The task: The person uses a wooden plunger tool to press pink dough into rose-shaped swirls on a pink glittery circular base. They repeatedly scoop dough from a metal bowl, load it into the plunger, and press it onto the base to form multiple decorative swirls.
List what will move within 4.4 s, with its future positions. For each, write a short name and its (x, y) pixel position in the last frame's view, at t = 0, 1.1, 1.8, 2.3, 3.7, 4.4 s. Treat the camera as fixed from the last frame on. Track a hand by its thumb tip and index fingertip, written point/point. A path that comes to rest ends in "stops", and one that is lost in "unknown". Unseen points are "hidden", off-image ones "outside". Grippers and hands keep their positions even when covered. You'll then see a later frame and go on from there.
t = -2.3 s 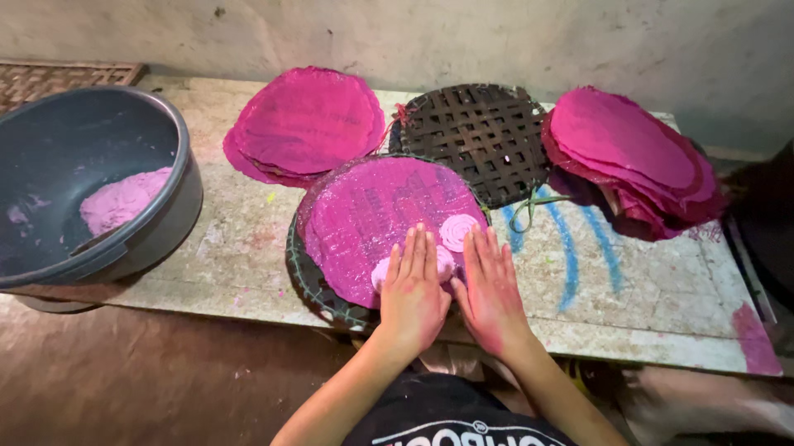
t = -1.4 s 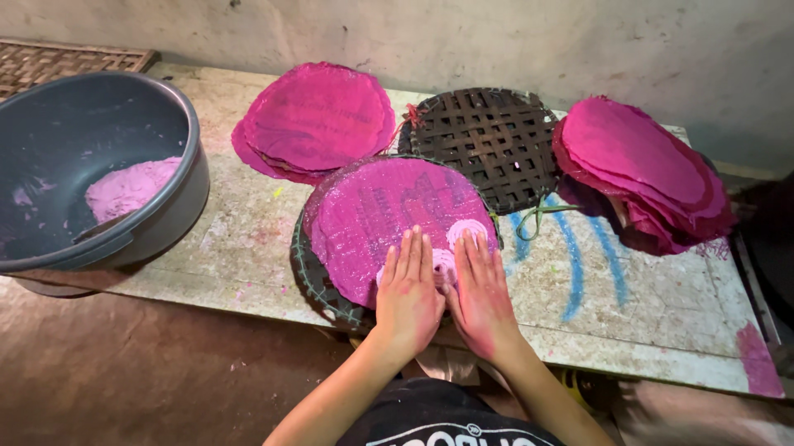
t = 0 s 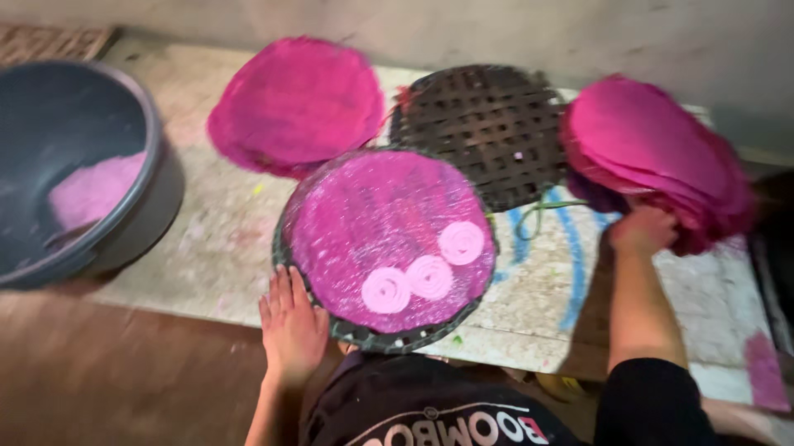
wooden dough press with brass nozzle: hidden (399, 215) (318, 220) (295, 213) (325, 203) (286, 198)
round woven tray lined with a glittery pink sheet: (386, 245) (352, 228) stops
left hand: (319, 308)/(289, 269) (252, 176)/(310, 158) (232, 167)/(248, 155) (209, 156)/(226, 151) (226, 132)/(240, 119) (196, 137)/(207, 127)
right hand: (622, 220)/(644, 211) (452, 268)/(423, 282) (371, 231)/(384, 278) (339, 231)/(355, 268) (395, 226)/(408, 265) (336, 212)/(355, 243)

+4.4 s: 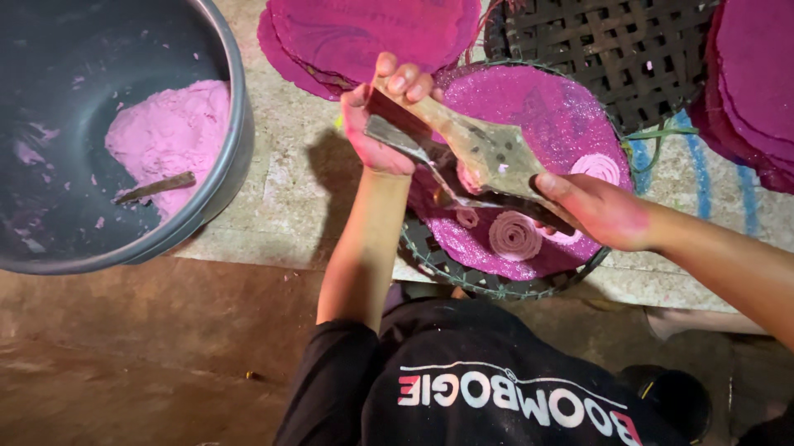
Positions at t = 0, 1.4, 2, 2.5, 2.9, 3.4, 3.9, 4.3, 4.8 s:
wooden dough press with brass nozzle: (481, 161) (586, 108) (470, 171) (455, 168) (469, 152) (488, 176) (434, 160) (485, 181) (491, 171)
left hand: (362, 88)/(382, 73) (199, 134)/(184, 87) (367, 112)/(391, 105) (348, 103)/(374, 100) (360, 83)/(385, 82) (379, 112)/(405, 108) (318, 97)/(347, 96) (379, 116)/(406, 114) (370, 91)/(400, 87)
right hand: (547, 175)/(534, 201) (627, 149)/(565, 159) (526, 184)/(523, 221) (511, 183)/(513, 219) (522, 165)/(529, 204) (547, 185)/(552, 233) (488, 173)/(482, 195) (546, 186)/(554, 239) (563, 184)/(557, 243)

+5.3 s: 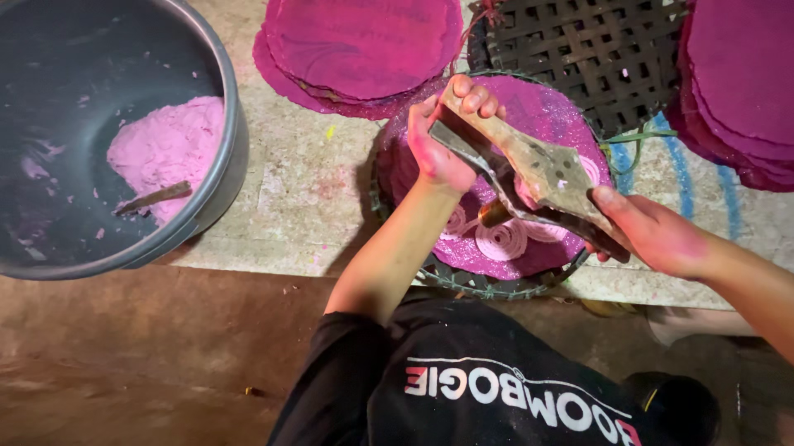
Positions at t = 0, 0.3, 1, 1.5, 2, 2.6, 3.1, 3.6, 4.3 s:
wooden dough press with brass nozzle: (533, 176) (524, 163) (445, 165) (503, 212) (487, 154) (525, 234) (525, 212) (515, 180) (526, 181)
left hand: (432, 98)/(459, 95) (429, 87)/(454, 85) (341, 102)/(363, 104) (400, 139)/(426, 138) (358, 54)/(396, 62) (426, 152)/(452, 153) (438, 134)/(459, 135) (428, 109)/(449, 110) (437, 106)/(457, 104)
right hand: (598, 188)/(593, 243) (581, 178)/(575, 219) (493, 180)/(497, 207) (560, 217)/(554, 268) (555, 174)/(545, 223) (587, 245)/(571, 296) (583, 224)/(570, 273) (563, 199)/(560, 226) (577, 196)/(570, 241)

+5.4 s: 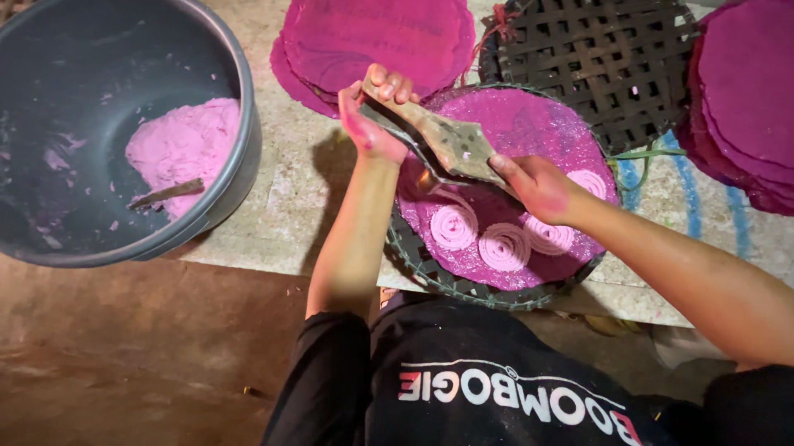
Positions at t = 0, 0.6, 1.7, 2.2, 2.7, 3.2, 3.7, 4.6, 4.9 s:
wooden dough press with brass nozzle: (449, 146) (423, 176) (529, 173) (572, 185) (595, 189) (616, 179) (622, 150) (434, 156) (427, 160)
round woven tray lined with a glittery pink sheet: (501, 196) (501, 196) (501, 196) (501, 196) (501, 196) (501, 196) (505, 165) (445, 153) (445, 153)
left hand: (358, 82)/(375, 86) (318, 125)/(354, 113) (451, 245)/(448, 233) (451, 246)/(445, 237) (451, 250)/(448, 247) (433, 225)/(421, 213) (406, 212)/(396, 197) (331, 98)/(354, 112) (331, 103)/(353, 118)
right hand: (496, 160)/(498, 184) (474, 184)/(477, 208) (580, 203)/(527, 217) (618, 228)/(556, 236) (634, 231)/(576, 227) (654, 225)/(590, 229) (661, 193)/(596, 203) (480, 159)/(493, 207) (468, 167)/(486, 200)

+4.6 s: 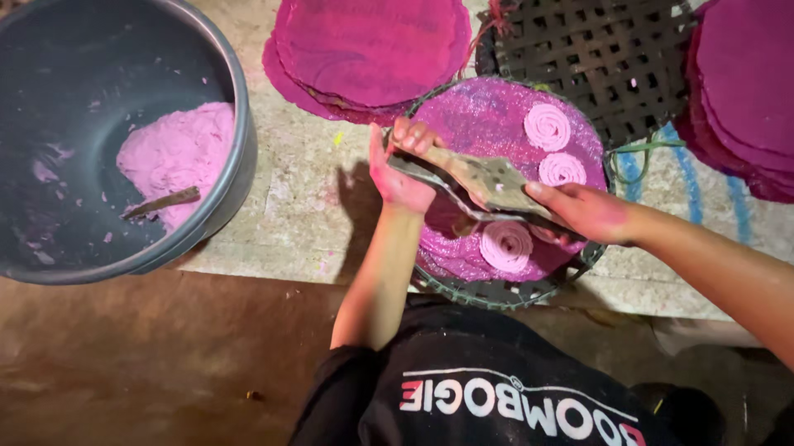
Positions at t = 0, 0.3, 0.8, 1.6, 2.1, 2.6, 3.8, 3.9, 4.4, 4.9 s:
wooden dough press with brass nozzle: (481, 183) (472, 187) (491, 183) (507, 165) (498, 207) (473, 155) (532, 224) (538, 214) (524, 170) (475, 160)
left hand: (373, 126)/(398, 141) (370, 130)/(394, 145) (383, 126)/(407, 142) (395, 99)/(421, 116) (381, 142)/(406, 155) (365, 89)/(387, 107) (420, 125)/(440, 147) (426, 117)/(443, 142) (425, 89)/(439, 108) (364, 89)/(387, 109)
right hand: (529, 186)/(539, 232) (517, 194)/(531, 224) (539, 190)/(555, 223) (557, 175)/(555, 195) (549, 209)/(565, 247) (520, 164)/(526, 187) (587, 236)/(599, 287) (591, 224)/(604, 276) (569, 183)/(571, 209) (517, 173)/(519, 184)

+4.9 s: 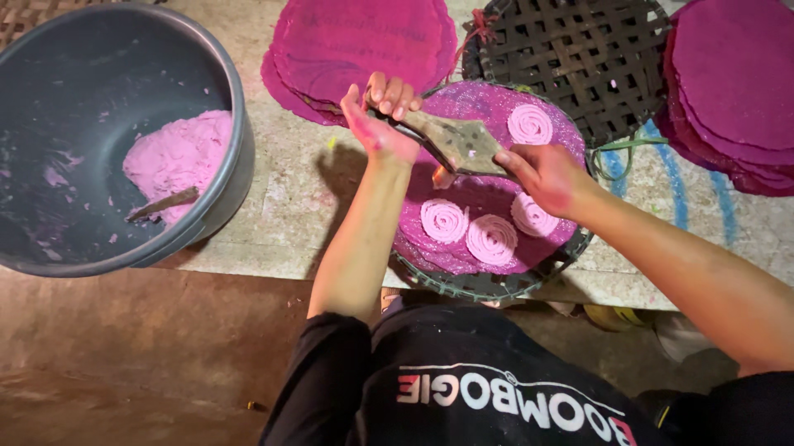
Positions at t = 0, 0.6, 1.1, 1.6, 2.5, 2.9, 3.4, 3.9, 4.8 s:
wooden dough press with brass nozzle: (459, 144) (526, 139) (668, 184) (697, 155) outside outside outside outside outside
pink dough swirl: (444, 221) (456, 221) (463, 197) (11, 168) hidden hidden hidden hidden hidden
flat dark dough spatula: (163, 204) (163, 204) (163, 204) (163, 204) (163, 204) (163, 204) (163, 204) (163, 204) (167, 223)
left hand: (352, 80)/(374, 98) (457, 215)/(452, 187) (453, 207)/(453, 180) (79, 198)/(6, 182) outside/(45, 374) outside outside outside outside
right hand: (499, 154)/(504, 167) (576, 168)/(559, 202) (696, 227)/(630, 234) (721, 196)/(653, 209) outside (51, 180)/(6, 153) outside outside (73, 240)/(80, 237)

